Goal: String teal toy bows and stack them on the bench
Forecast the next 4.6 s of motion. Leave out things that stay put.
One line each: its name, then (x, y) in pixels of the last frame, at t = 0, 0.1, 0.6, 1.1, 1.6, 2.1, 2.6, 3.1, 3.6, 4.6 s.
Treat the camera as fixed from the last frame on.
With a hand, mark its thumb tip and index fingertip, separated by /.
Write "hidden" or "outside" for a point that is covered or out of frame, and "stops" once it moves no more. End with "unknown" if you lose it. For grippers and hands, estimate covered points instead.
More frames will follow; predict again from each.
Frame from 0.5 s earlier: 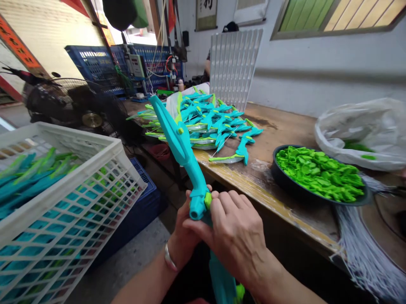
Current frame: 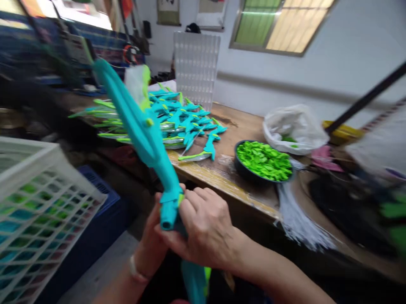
teal toy bow: (173, 203) (167, 194) (174, 203) (172, 225) (177, 237) (167, 252) (147, 287) (152, 286) (154, 286) (160, 269)
white bowstring: hidden hidden hidden hidden (225, 225) (159, 299) (228, 202) (223, 217) (220, 218) (218, 192)
right hand: (158, 227)/(178, 219) (160, 237)/(181, 218) (283, 206)/(286, 212) (287, 202)/(289, 205) (172, 276)/(178, 284) (192, 224)/(190, 228) (220, 201)/(222, 200) (229, 193)/(229, 193) (223, 194)/(220, 196) (219, 190)/(218, 189)

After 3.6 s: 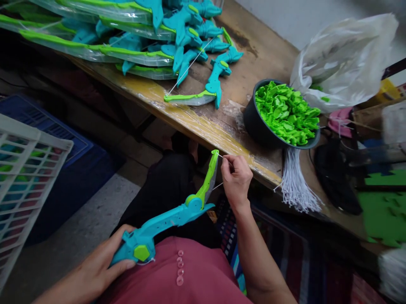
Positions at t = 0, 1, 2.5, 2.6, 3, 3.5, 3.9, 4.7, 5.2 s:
teal toy bow: (141, 243) (144, 240) (159, 229) (166, 236) outside outside outside outside outside
white bowstring: (218, 186) (219, 153) hidden hidden outside hidden hidden hidden hidden
left hand: (138, 255)/(140, 241) (140, 252)/(141, 238) outside outside/(0, 190) unknown
right hand: (227, 158)/(222, 160) (220, 152)/(219, 149) unknown

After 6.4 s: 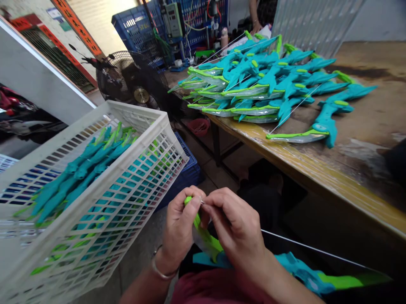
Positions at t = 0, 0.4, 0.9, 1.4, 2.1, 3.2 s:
teal toy bow: (282, 263) (287, 265) (282, 261) (278, 258) (288, 261) (231, 257)
white bowstring: (304, 246) (307, 249) (303, 241) (301, 239) (308, 245) (329, 261)
left hand: (198, 196)/(202, 207) (202, 195)/(206, 209) (203, 193)/(204, 206) (200, 192)/(202, 207) (204, 194)/(205, 209) (208, 192)/(207, 208)
right hand: (208, 204)/(204, 210) (208, 205)/(202, 212) (210, 201)/(204, 206) (212, 203)/(206, 206) (212, 205)/(211, 213) (221, 213)/(219, 222)

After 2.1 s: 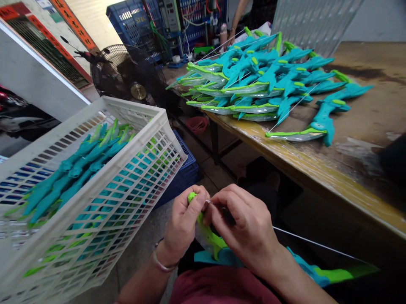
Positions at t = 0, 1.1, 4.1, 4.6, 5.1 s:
teal toy bow: (291, 258) (233, 254) hidden hidden hidden
white bowstring: (311, 242) (333, 258) hidden hidden hidden
right hand: (214, 203)/(213, 211) (223, 211)/(221, 220) (231, 226)/(227, 234) (285, 228)/(278, 232) outside

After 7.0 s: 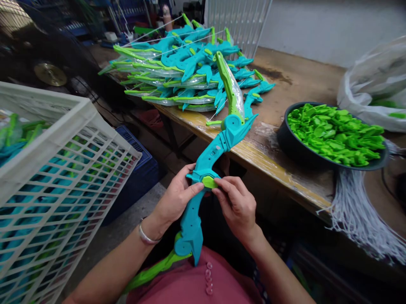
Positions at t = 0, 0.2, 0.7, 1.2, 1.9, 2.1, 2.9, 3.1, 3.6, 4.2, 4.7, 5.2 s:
teal toy bow: (202, 177) (203, 176) (206, 180) (211, 186) (164, 158) (150, 150) (193, 174) (197, 173) (211, 175) (216, 178) (199, 192) (193, 208)
green plastic cap: (209, 182) (209, 181) (212, 187) (214, 194) (161, 163) (146, 153) (192, 175) (197, 175) (211, 176) (217, 179) (200, 194) (194, 211)
white bowstring: hidden hidden hidden hidden hidden hidden hidden hidden (341, 196) (257, 188) (248, 192) (244, 206)
left hand: (207, 182)/(203, 166) (210, 182)/(205, 167) (213, 184)/(206, 172) (215, 192)/(210, 179) unknown
right hand: (216, 188)/(212, 181) (218, 188)/(211, 180) (214, 190)/(212, 177) (214, 195)/(215, 186) (274, 178)/(272, 177) (331, 189)/(332, 193) (341, 197)/(339, 199) (343, 198)/(345, 201) (349, 198)/(344, 195) (233, 195)/(227, 185) (303, 174)/(291, 173) (293, 180)/(291, 178)

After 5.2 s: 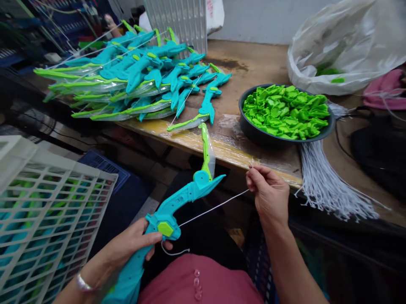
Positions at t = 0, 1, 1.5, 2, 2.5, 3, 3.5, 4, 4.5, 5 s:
teal toy bow: (163, 225) (160, 229) (168, 229) (174, 230) (175, 230) (176, 230) (176, 229) (172, 236) (168, 239) (170, 239)
green plastic cap: hidden hidden hidden hidden hidden hidden (257, 119) (179, 216) (168, 233) (170, 230)
white bowstring: (213, 209) (227, 219) (246, 201) (259, 189) (269, 195) (272, 191) (272, 175) (176, 202) (172, 206) (168, 210)
left hand: (165, 235)/(170, 234) (164, 238)/(166, 230) (152, 239)/(164, 231) (155, 240)/(168, 230) (156, 242)/(171, 230) (157, 241)/(171, 229) (157, 239)/(171, 229) (158, 238)/(168, 234) (161, 237)/(167, 234) (164, 235)/(168, 236)
right hand: (251, 169)/(251, 167) (266, 166)/(268, 160) (268, 126)/(275, 127) (262, 126)/(263, 126) (259, 127)/(259, 130) (265, 123)/(265, 124) (257, 124)/(261, 121) (180, 215)/(178, 217) (168, 228)/(166, 232) (170, 223)/(166, 228)

